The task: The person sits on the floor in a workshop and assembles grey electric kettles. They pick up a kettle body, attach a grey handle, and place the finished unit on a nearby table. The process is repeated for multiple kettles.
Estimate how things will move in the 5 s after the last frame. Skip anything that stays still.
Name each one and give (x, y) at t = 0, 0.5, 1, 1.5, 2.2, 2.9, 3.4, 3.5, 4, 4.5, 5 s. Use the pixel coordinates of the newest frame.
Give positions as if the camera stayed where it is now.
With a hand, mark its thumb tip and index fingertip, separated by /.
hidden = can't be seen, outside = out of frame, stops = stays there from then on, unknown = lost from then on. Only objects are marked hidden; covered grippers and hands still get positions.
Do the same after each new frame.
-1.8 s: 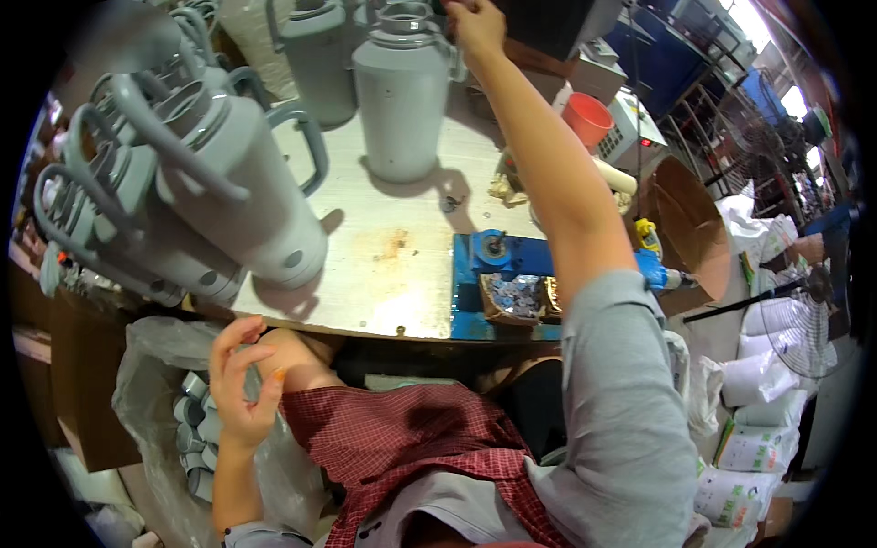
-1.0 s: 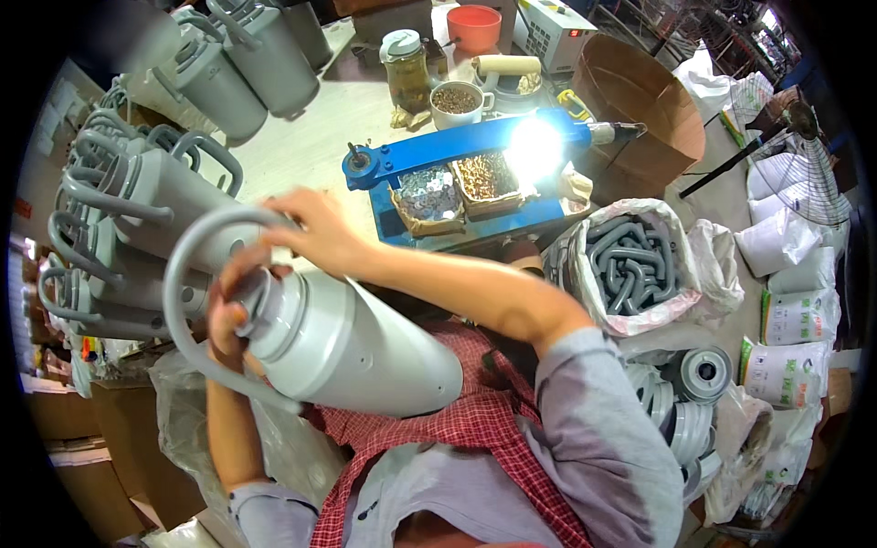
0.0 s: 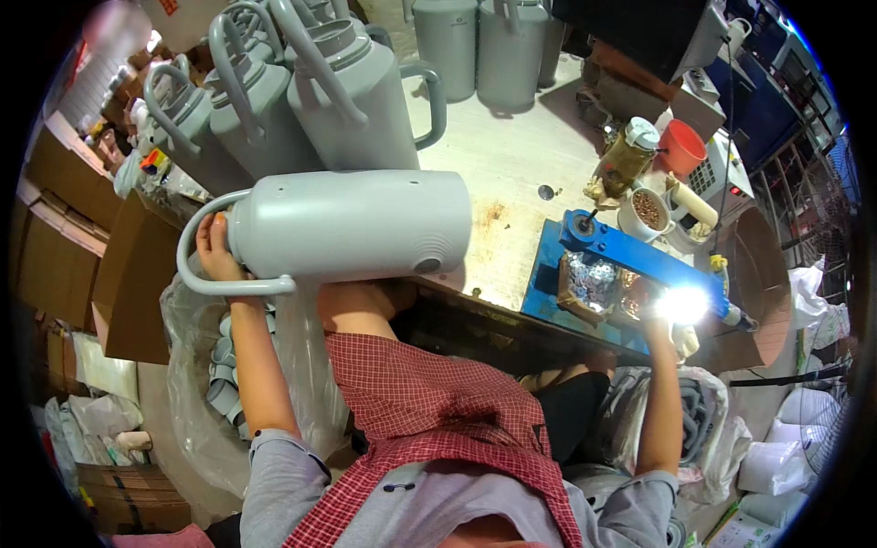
grey kettle body with carry loop: (349, 226) (380, 278) (382, 291) (398, 298) (408, 292) (406, 284) (487, 232) (531, 232) (610, 243) (613, 260) (554, 239)
left hand: (216, 218)/(215, 211) (226, 258)/(228, 235) (231, 272)/(235, 247) (241, 267)/(248, 241) (257, 270)/(277, 263) (255, 277)/(273, 258) (302, 234)/(327, 218) (348, 236)/(376, 202) (509, 202)/(506, 181) (505, 214)/(498, 194) (437, 193)/(442, 185)
right hand: (633, 288)/(635, 280) (608, 236)/(612, 219) (590, 215)/(590, 205) (590, 212)/(601, 207) (589, 301)/(586, 298) (609, 221)/(603, 202) (584, 293)/(598, 264) (629, 300)/(640, 284) (693, 317)/(695, 317) (686, 325)/(694, 319) (676, 412)/(690, 408)

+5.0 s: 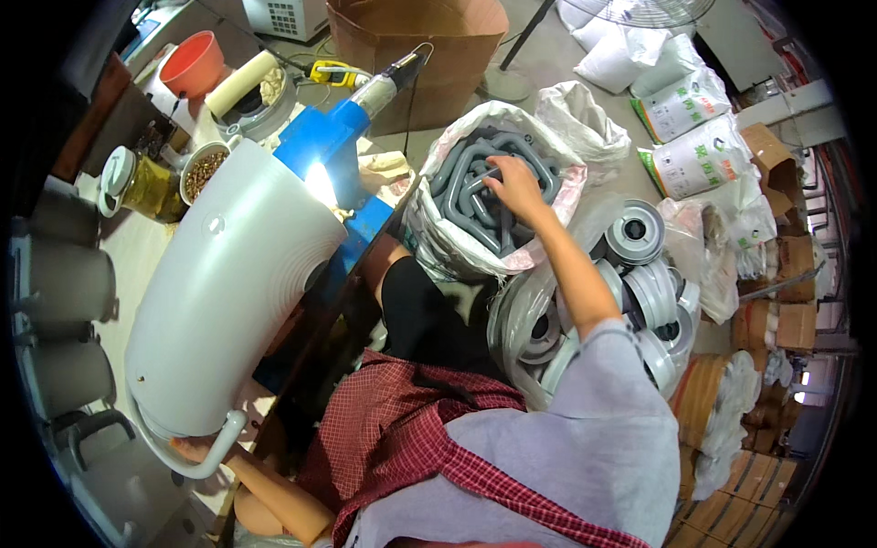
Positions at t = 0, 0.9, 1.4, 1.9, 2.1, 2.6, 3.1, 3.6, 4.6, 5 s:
grey kettle body with carry loop: (226, 288) (216, 294) (192, 351) (186, 354) (184, 359) (183, 359) (195, 341) (227, 457) (244, 449) (246, 451)
dark grey side handle: (486, 178) (145, 274) (131, 342) (137, 348) (137, 349) (139, 348) (118, 359) (134, 497) (152, 513) (147, 512)
left hand: (169, 432)/(164, 412) (226, 402)/(199, 375) (229, 408)/(183, 377) (225, 407)/(184, 383) (223, 411)/(184, 387) (225, 412)/(185, 387) (172, 424)/(194, 397) outside outside outside
right hand: (483, 182)/(489, 161) (180, 271)/(93, 253) (147, 330)/(109, 348) (150, 336)/(113, 353) (149, 337)/(113, 353) (154, 337)/(117, 354) (140, 376)/(104, 348) (298, 246)/(290, 237) (154, 358)/(156, 348) (189, 350)/(170, 334)

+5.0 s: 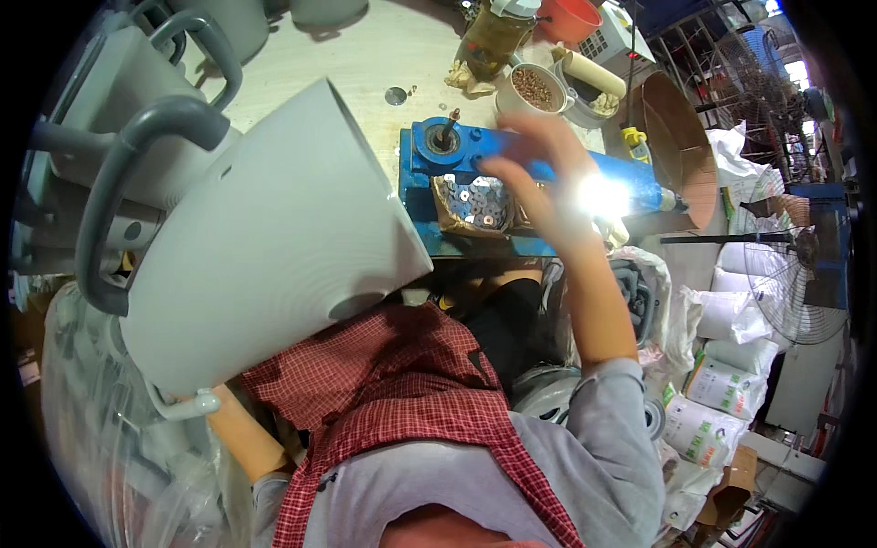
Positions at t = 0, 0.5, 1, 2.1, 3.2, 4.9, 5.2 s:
grey kettle body with carry loop: (274, 247) (286, 252) (291, 263) (313, 237) (362, 205) (238, 152) (216, 185)
dark grey side handle: (121, 162) (154, 167) (160, 173) (193, 149) (299, 85) (150, 46) (138, 117)
round grey kettle base: hidden hidden hidden hidden hidden (674, 426) (651, 426)
left hand: (141, 357)/(146, 326) (145, 351)/(155, 320) (149, 359)/(156, 333) (151, 340)/(160, 304) (176, 277)/(208, 257) (256, 217)/(260, 199) (284, 219)/(289, 204)
right hand: (488, 159)/(501, 134) (487, 214)/(483, 210) (504, 209)/(497, 193) (484, 130)/(473, 108) (511, 100)/(524, 13) (617, 255)/(639, 232) (639, 411)/(652, 401)

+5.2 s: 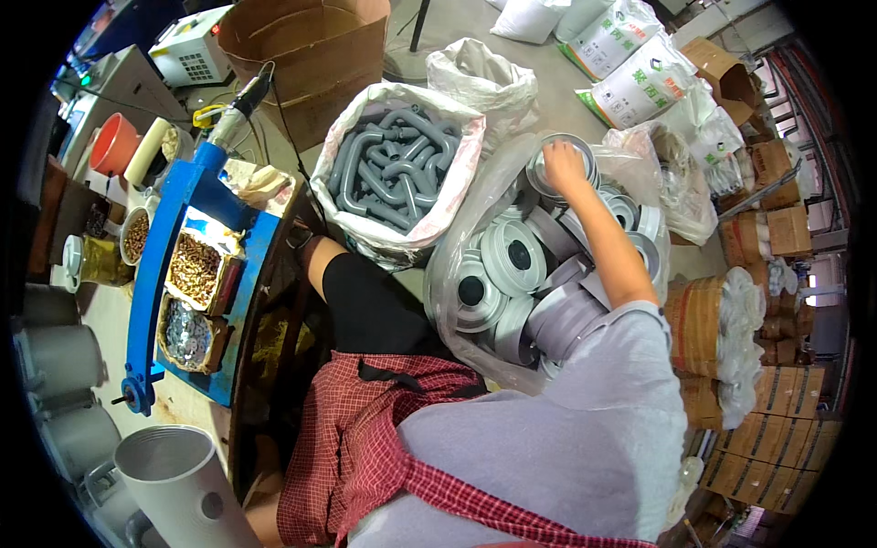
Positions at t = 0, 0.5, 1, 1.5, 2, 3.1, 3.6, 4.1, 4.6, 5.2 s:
grey kettle body with carry loop: (185, 493) (263, 429) (244, 423) (247, 491) outside outside outside stops
dark grey side handle: (137, 527) (172, 447) (160, 422) (254, 471) (257, 493) outside stops
round grey kettle base: (562, 166) (548, 176) (176, 431) (234, 367) (262, 391) outside outside stops
grey kettle body with carry loop: (60, 359) (60, 359) (60, 359) (60, 359) (60, 359) (57, 354) hidden (90, 468) (287, 506) (288, 541)
left hand: (196, 474)/(194, 460) (240, 532)/(236, 515) (231, 535)/(228, 509) outside outside outside outside (158, 491)/(149, 484) outside outside
right hand: (544, 166)/(540, 145) (543, 152)/(550, 137) (280, 416)/(205, 357) (227, 350)/(226, 333) (216, 417)/(235, 415) unknown

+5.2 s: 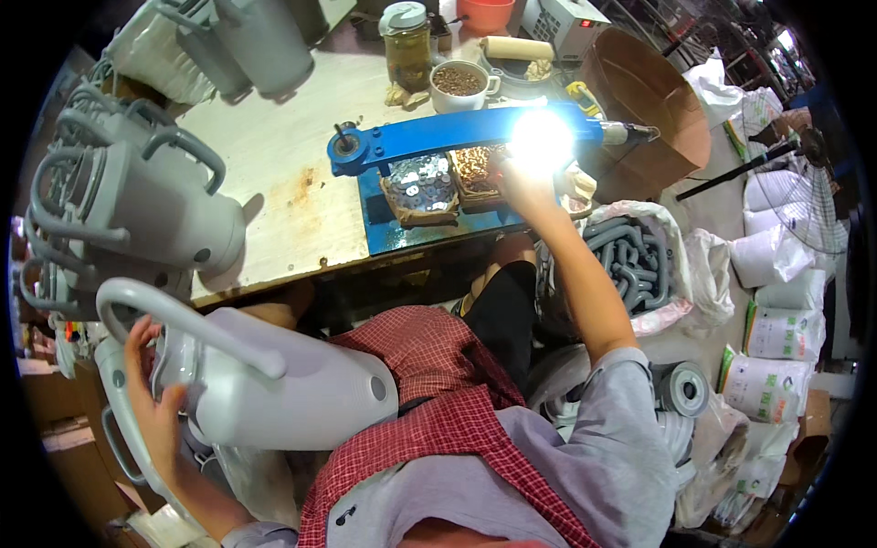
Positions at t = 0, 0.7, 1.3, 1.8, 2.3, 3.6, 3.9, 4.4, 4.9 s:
grey kettle body with carry loop: (281, 384) (244, 394) (266, 331) (268, 310) (265, 299) (361, 203) (426, 159) (440, 159) (435, 165)
left hand: (181, 390)/(158, 332) (139, 427)/(126, 391) (167, 435)/(154, 407) (167, 414)/(157, 387) (169, 409)/(158, 379) (230, 306)/(204, 271) (270, 218)/(259, 170) (285, 202)/(279, 162) (281, 195)/(281, 163)
right hand: (498, 177)/(499, 170) (350, 119)/(354, 116) (432, 195)/(429, 188) (442, 192)/(440, 186) (369, 115)/(348, 105) (518, 138)/(507, 129) (574, 160)/(567, 143) (584, 152)/(574, 146) (571, 158)/(568, 148)

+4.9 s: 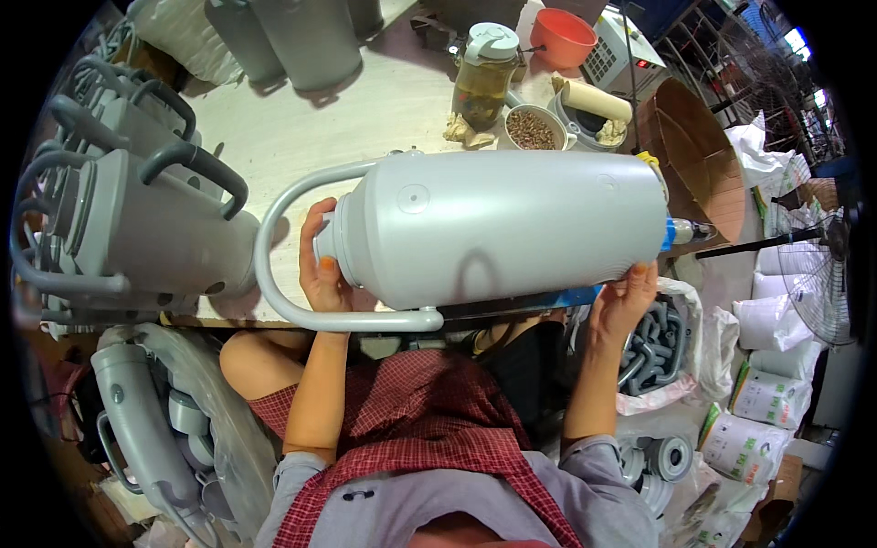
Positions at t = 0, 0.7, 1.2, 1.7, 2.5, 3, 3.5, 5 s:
grey kettle body with carry loop: (496, 230) (404, 246) (247, 329) (341, 442) (326, 427) (330, 411) (341, 411) (343, 407)
small metal rivet: hidden hidden (366, 348) hidden hidden (486, 169) hidden (441, 199)
left hand: (326, 263)/(323, 211) (243, 279)/(252, 254) (163, 406)/(159, 374) (172, 515)/(164, 476) (167, 450)/(170, 427) (179, 430)/(186, 406) (184, 432)/(192, 408) (198, 427)/(208, 404)
right hand: (642, 264)/(639, 246) (531, 338)/(544, 288) (399, 399)/(378, 331) (406, 382)/(384, 374) (494, 196)/(478, 200) (487, 176)/(472, 148) (478, 164)/(455, 133) (452, 198)/(439, 186)

